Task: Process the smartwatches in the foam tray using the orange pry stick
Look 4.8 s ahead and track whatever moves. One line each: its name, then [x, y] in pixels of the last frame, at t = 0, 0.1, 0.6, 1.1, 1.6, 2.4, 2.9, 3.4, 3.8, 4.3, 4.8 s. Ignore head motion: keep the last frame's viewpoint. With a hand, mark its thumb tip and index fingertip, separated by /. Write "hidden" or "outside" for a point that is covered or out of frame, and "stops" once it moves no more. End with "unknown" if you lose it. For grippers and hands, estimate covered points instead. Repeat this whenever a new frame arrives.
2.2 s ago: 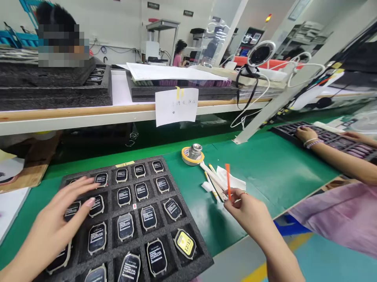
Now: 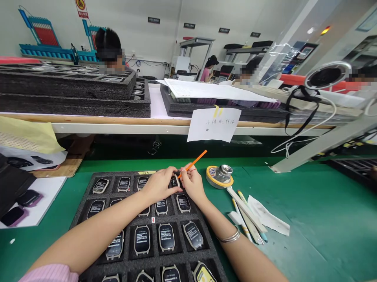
orange pry stick: [194, 162] [194, 163] [190, 162] [187, 157] [185, 156] [182, 172] [182, 173] [181, 175] [177, 175] [161, 170] [159, 171]
silver smartwatch: [143, 183] [143, 183] [143, 183] hidden hidden hidden hidden [145, 187] [135, 188] [134, 185] [134, 185]
left hand: [181, 190]/[178, 174] [181, 190]/[178, 174] [179, 185]/[178, 173] [174, 179]/[165, 181] [163, 185]/[162, 179] [164, 191]/[159, 178] [165, 192]/[159, 178] [159, 195]/[151, 185] [144, 193]/[145, 186] [144, 193]/[139, 178] [143, 192]/[137, 180]
right hand: [177, 168]/[177, 165] [177, 168]/[177, 165] [175, 166]/[175, 163] [172, 165]/[174, 160] [172, 164]/[173, 159] [164, 170]/[167, 176] [164, 172]/[170, 179] [163, 173]/[170, 180] [158, 173]/[159, 176] [144, 171]/[143, 170] [142, 173]/[142, 174]

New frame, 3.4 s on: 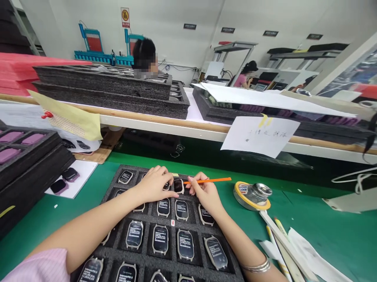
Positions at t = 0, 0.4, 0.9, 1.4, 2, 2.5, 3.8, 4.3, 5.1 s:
orange pry stick: [207, 181] [203, 180] [184, 171] [182, 172] [185, 172] [163, 165] [162, 166] [148, 164] [154, 164]
silver smartwatch: [166, 185] [157, 185] [155, 181] [155, 181] [158, 185] stops
silver smartwatch: [125, 177] [125, 177] [125, 177] [125, 177] hidden hidden [119, 176] [118, 179] [122, 175]
silver smartwatch: [119, 195] [119, 195] [119, 195] [119, 195] [119, 195] [119, 195] [119, 195] [119, 195] [114, 203]
left hand: [178, 197]/[171, 184] [164, 191]/[165, 184] [164, 191]/[161, 175] [163, 190]/[158, 177] [151, 186]/[147, 180] [145, 187]/[144, 178] [122, 182]/[126, 175] [126, 183]/[126, 173] [126, 202]/[126, 199]
right hand: [187, 175]/[192, 184] [183, 174]/[182, 177] [166, 169]/[164, 169] [164, 171]/[163, 172] [166, 171]/[165, 168] [146, 166]/[145, 165] [145, 167]/[145, 164] [130, 166]/[130, 163] [135, 165]/[135, 165]

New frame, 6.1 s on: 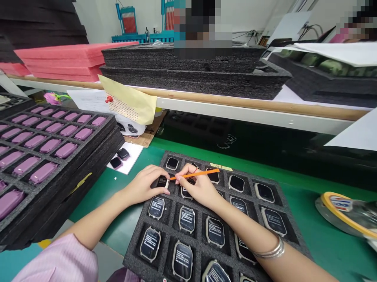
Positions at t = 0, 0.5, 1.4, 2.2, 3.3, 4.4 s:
orange pry stick: [194, 175] [192, 173] [214, 156] [219, 165] [263, 171] [249, 174]
silver smartwatch: [163, 183] [162, 182] [169, 168] stops
silver smartwatch: [187, 192] [187, 192] [187, 192] [187, 175] hidden hidden
silver smartwatch: [218, 198] [218, 198] [218, 198] hidden [216, 180] [210, 178]
left hand: [171, 192]/[169, 180] [170, 188]/[165, 176] [173, 170]/[174, 162] [189, 180]/[190, 174] [223, 195]/[222, 181] [212, 189]/[214, 167]
right hand: [175, 176]/[179, 179] [173, 176]/[176, 178] [200, 152]/[197, 151] [199, 163]/[204, 167] [237, 163]/[235, 167] [225, 171]/[226, 177]

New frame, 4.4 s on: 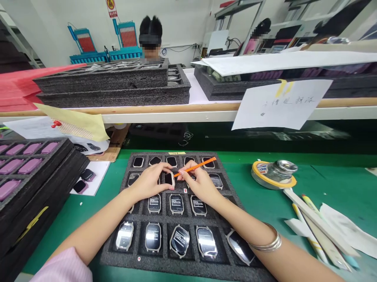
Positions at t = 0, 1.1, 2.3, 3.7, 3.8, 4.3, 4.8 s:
orange pry stick: [196, 167] [223, 167] [261, 169] [249, 168] [276, 167] [284, 193] [269, 195]
left hand: [175, 189]/[172, 168] [195, 187]/[195, 179] [228, 194]/[222, 183] [248, 221]/[231, 206] [244, 223]/[230, 205] [236, 220]/[229, 205] [235, 223]/[228, 201]
right hand: [178, 170]/[181, 174] [204, 166]/[207, 172] [241, 161]/[235, 166] [230, 164]/[227, 169] [246, 165]/[241, 171] [256, 185]/[247, 189] [243, 191]/[243, 199]

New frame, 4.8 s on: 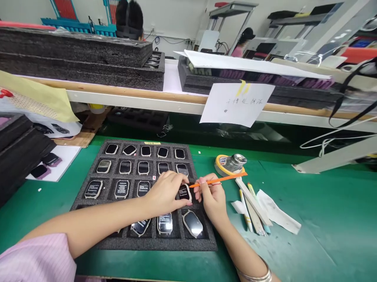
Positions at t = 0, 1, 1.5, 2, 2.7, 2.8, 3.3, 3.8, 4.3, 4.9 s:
orange pry stick: [218, 180] [215, 175] [205, 171] [204, 172] [209, 181] [207, 183] [207, 185] [212, 172] [176, 162] [178, 164]
black foam tray of smartwatches: [144, 186] [144, 186] [144, 186] [140, 164] [134, 174] stops
silver smartwatch: [184, 192] [174, 175] stops
silver smartwatch: [192, 223] [192, 223] [192, 223] [192, 223] [176, 201] stops
silver smartwatch: [170, 185] [170, 185] [170, 185] [170, 185] [170, 185] [170, 185] [170, 185] [150, 178] [148, 174] [150, 174]
left hand: [191, 204]/[188, 186] [184, 195]/[188, 172] [178, 215]/[197, 211] [169, 202]/[182, 193] [177, 209]/[180, 201] [178, 209]/[181, 201] [180, 212]/[181, 192] [158, 185]/[158, 175] [155, 183]/[154, 169] [157, 183]/[156, 170]
right hand: [200, 177]/[200, 184] [202, 171]/[202, 180] [196, 165]/[190, 163] [192, 165]/[187, 167] [196, 180]/[189, 187] [193, 182]/[188, 189] [189, 185]/[185, 192] [193, 172]/[187, 178] [158, 165]/[162, 168] [159, 165]/[163, 169]

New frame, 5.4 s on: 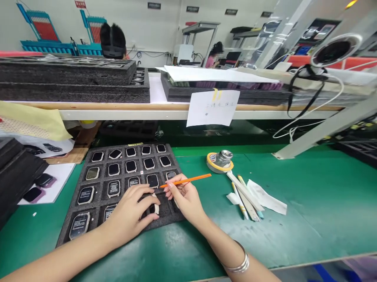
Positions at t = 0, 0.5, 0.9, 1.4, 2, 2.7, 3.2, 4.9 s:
orange pry stick: [186, 181] [180, 186] [181, 186] [172, 175] [151, 169] [159, 170] [162, 197] [155, 201]
left hand: [156, 212]/[159, 205] [157, 214]/[159, 205] [153, 216]/[150, 189] [136, 194]/[136, 185] [134, 194]/[131, 179] [144, 228]/[143, 215] [138, 224]/[136, 214] unknown
right hand: [167, 181]/[168, 185] [162, 192]/[163, 197] [161, 193]/[163, 198] [150, 179]/[153, 181] [133, 174]/[141, 176] [139, 172]/[144, 176] [141, 200]/[144, 205] [142, 206]/[144, 206]

